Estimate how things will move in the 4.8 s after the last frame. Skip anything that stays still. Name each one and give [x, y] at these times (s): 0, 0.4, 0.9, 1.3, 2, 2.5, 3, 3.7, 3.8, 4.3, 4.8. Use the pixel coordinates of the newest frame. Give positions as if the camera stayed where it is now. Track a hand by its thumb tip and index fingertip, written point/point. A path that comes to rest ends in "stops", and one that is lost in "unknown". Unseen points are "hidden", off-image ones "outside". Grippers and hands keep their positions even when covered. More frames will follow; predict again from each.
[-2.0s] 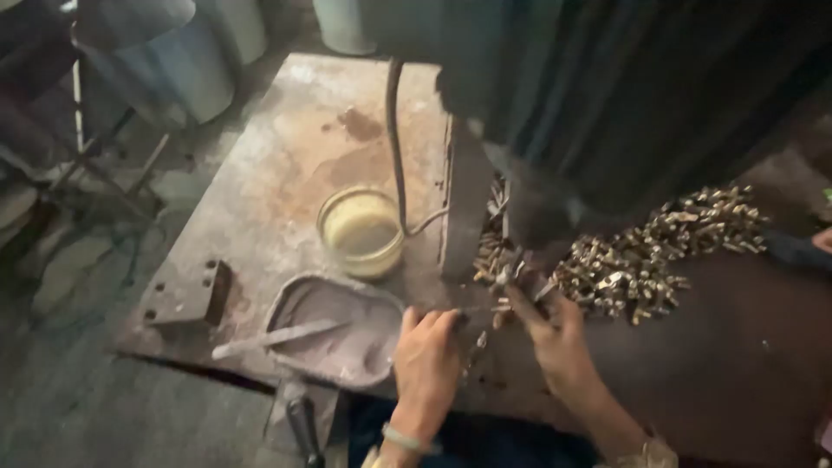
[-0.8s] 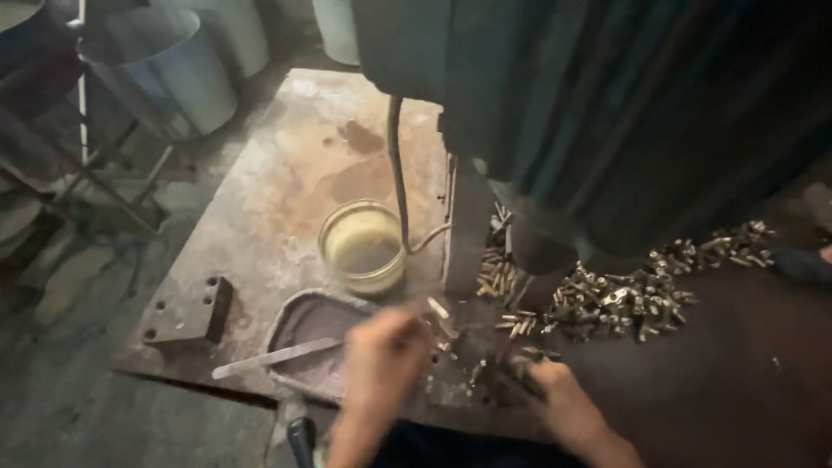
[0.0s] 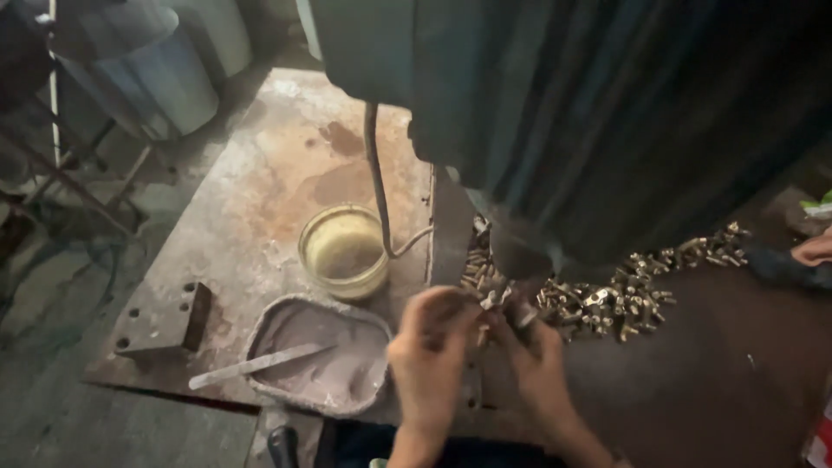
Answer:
small maroon and metal holding tool: [519, 311] [515, 287] [517, 286] [515, 289] [526, 303] [522, 306] [523, 309] [520, 310] [518, 307] stops
small brass valve body: [493, 300] [493, 295] [493, 290] [490, 284] [502, 289] [499, 289] [501, 291] [498, 295] stops
left hand: [481, 322]/[460, 300] [537, 346]/[546, 340] [449, 380]/[450, 354] [481, 371]/[488, 348] [339, 380]/[347, 372] [350, 390]/[348, 375] [421, 413]/[419, 398] [438, 357]/[442, 338] [439, 358]/[441, 346] [442, 402]/[431, 369] [449, 403]/[439, 368]
right hand: [495, 321]/[488, 312] [501, 312]/[492, 313] [501, 309]/[476, 295] [500, 310]/[488, 304] [501, 310]/[495, 301] [497, 315]/[488, 308] [497, 314]/[487, 308] [497, 320]/[488, 303] [494, 317]/[485, 307] [497, 315]/[488, 303] [499, 316]/[490, 298]

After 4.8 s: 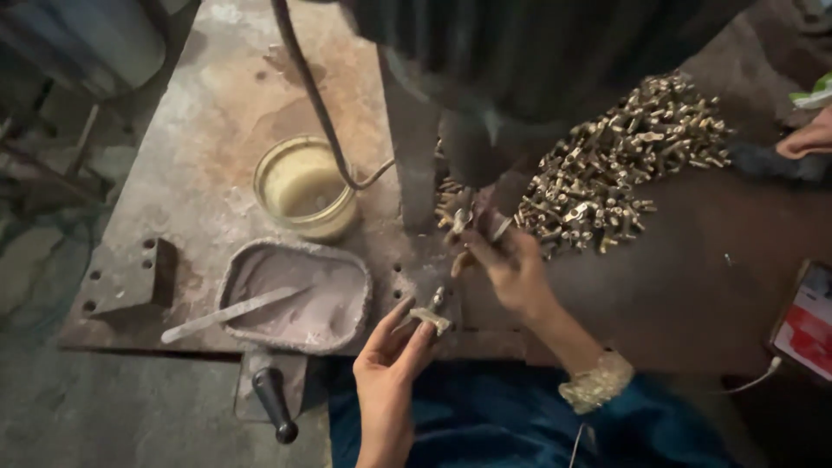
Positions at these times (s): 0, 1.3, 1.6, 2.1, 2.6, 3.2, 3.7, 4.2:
small maroon and metal holding tool: [491, 222] [489, 232] [484, 264] [445, 295] [490, 240] [483, 229] [476, 229] [485, 213]
small brass valve body: [463, 218] [465, 220] [459, 259] [312, 179] hidden hidden hidden hidden
small brass valve body: [430, 319] [398, 211] [420, 217] [447, 225] [465, 230] [455, 224] [449, 221] [457, 221]
left hand: [426, 328]/[415, 297] [414, 243]/[382, 178] [420, 274]/[428, 247] [309, 191]/[303, 165] [461, 250]/[449, 221] [435, 286]/[434, 274] [508, 286]/[500, 287] [468, 333]/[488, 297]
right hand: [468, 238]/[458, 221] [470, 245]/[464, 233] [467, 277]/[462, 249] [471, 311]/[443, 294] [476, 259]/[466, 243] [457, 243]/[447, 234] [452, 245]/[449, 231] [471, 239]/[452, 226]

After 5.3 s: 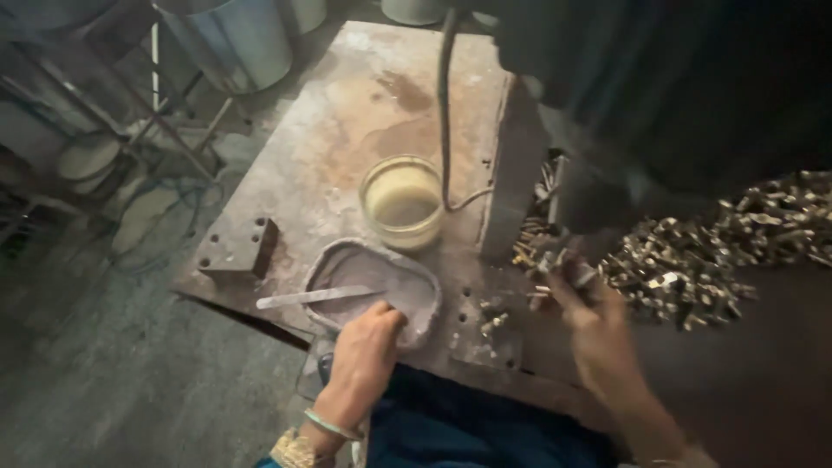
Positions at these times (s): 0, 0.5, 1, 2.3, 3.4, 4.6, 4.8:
small maroon and metal holding tool: [578, 273] [589, 275] [584, 275] [580, 277] [554, 331] [575, 274] [572, 280]
small brass valve body: [553, 257] [566, 260] [558, 258] [554, 267] [530, 316] hidden hidden
small brass valve body: hidden hidden hidden [510, 270] [481, 324] [543, 274] [543, 274]
left hand: [389, 331]/[402, 322] [409, 334]/[413, 327] [473, 351]/[472, 336] [504, 292]/[489, 252] [493, 323]/[498, 299] [540, 363]/[546, 343] [607, 363]/[594, 327]
right hand: [555, 281]/[547, 267] [563, 282]/[552, 270] [557, 287]/[544, 277] [555, 286]/[543, 265] [532, 345]/[526, 322] [551, 289]/[545, 279] [546, 287]/[534, 276]

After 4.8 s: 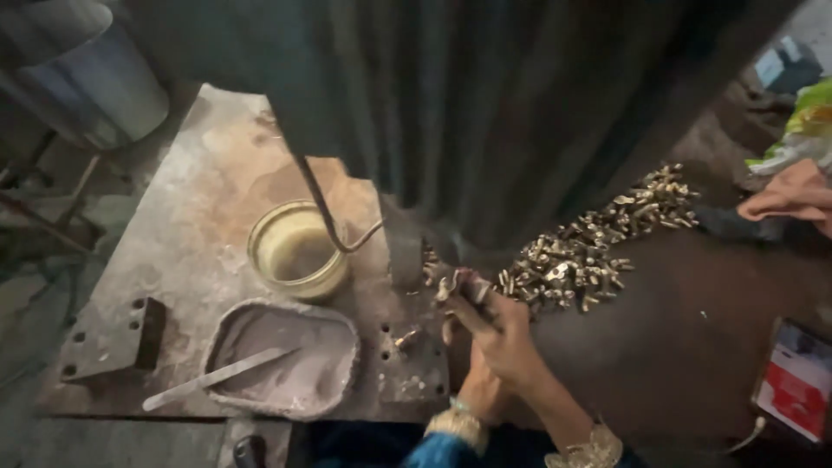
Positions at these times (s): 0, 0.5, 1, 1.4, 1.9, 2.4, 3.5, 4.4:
small maroon and metal holding tool: [474, 287] [479, 268] [476, 267] [472, 262] [479, 266] [479, 275] [478, 274] [476, 282]
small brass valve body: [447, 287] [451, 274] [451, 272] [449, 269] [455, 268] [454, 264] [455, 265] [449, 272]
small brass valve body: hidden [491, 402] [421, 355] [422, 339] [422, 339] [422, 339] [422, 339] hidden
left hand: [526, 352]/[509, 322] [484, 405]/[485, 397] [429, 393]/[442, 351] [516, 343]/[522, 333] [526, 347]/[526, 346] [373, 387]/[364, 379] [397, 385]/[390, 376] [414, 352]/[416, 325]
right hand: [452, 300]/[440, 291] [463, 289]/[447, 281] [463, 286]/[446, 271] [462, 291]/[444, 278] [465, 289]/[447, 272] [458, 289]/[447, 284] [455, 288]/[442, 286] [449, 294]/[439, 281]

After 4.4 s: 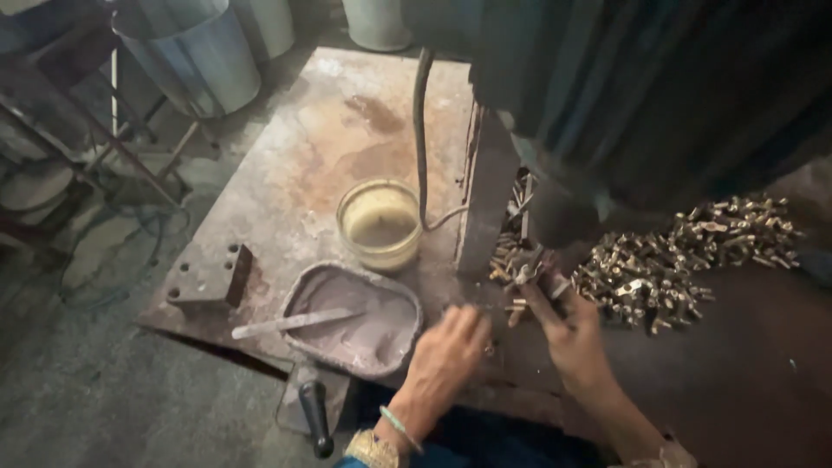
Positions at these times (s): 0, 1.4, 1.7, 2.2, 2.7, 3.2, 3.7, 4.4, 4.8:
flat metal spatula: [296, 321] [296, 321] [296, 321] [306, 306] [281, 289] [316, 315] [286, 313] [314, 333] [307, 296]
small maroon and metal holding tool: [554, 282] [542, 310] [529, 342] [435, 328] [400, 313] stops
small brass valve body: [528, 268] [517, 307] [426, 248] hidden hidden hidden hidden hidden hidden
left hand: [479, 341]/[484, 315] [475, 340]/[481, 310] [412, 271]/[415, 249] [296, 321]/[303, 312] [271, 300]/[285, 274] [311, 337]/[338, 312] [261, 331]/[295, 305] [308, 355]/[339, 330] [271, 306]/[289, 303]
right hand: [525, 289]/[515, 276] [529, 326]/[525, 316] [514, 363]/[509, 349] [411, 382]/[425, 321] [362, 374]/[408, 295] [365, 373]/[415, 296] [361, 372]/[411, 295] [364, 372]/[414, 298] [361, 375]/[413, 302]

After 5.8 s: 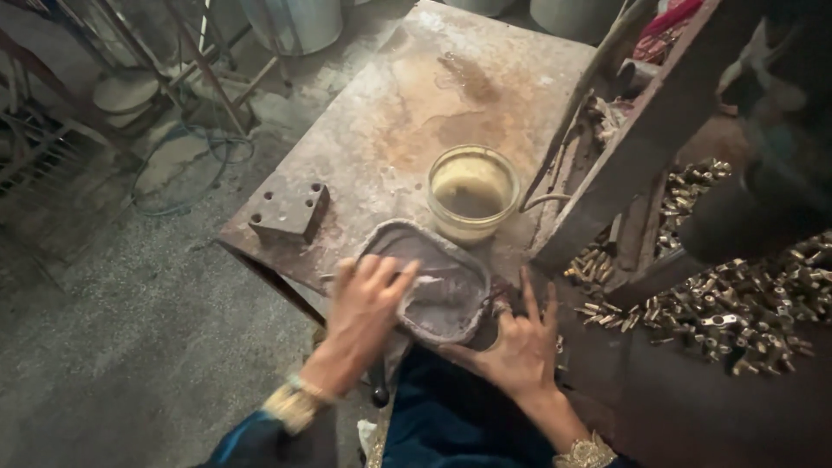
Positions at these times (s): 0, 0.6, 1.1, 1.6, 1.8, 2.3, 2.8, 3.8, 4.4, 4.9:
flat metal spatula: [385, 278] [388, 299] [386, 275] [369, 275] [381, 318] [384, 286] [366, 307] [379, 274] [397, 308] [387, 298]
left hand: [398, 294]/[413, 266] [405, 314]/[425, 281] [399, 289]/[417, 263] [366, 311]/[403, 286] [389, 343]/[427, 318] [396, 312]/[408, 277] [359, 338]/[399, 301] [390, 287]/[410, 259] [393, 325]/[427, 316] [388, 310]/[418, 292]
right hand: [440, 354]/[500, 284] [439, 349]/[499, 286] [443, 348]/[499, 289] [439, 352]/[501, 289] [442, 350]/[499, 290] [442, 346]/[515, 279] [444, 345]/[517, 289] [441, 350]/[513, 284] [442, 355]/[506, 283] [443, 354]/[506, 285]

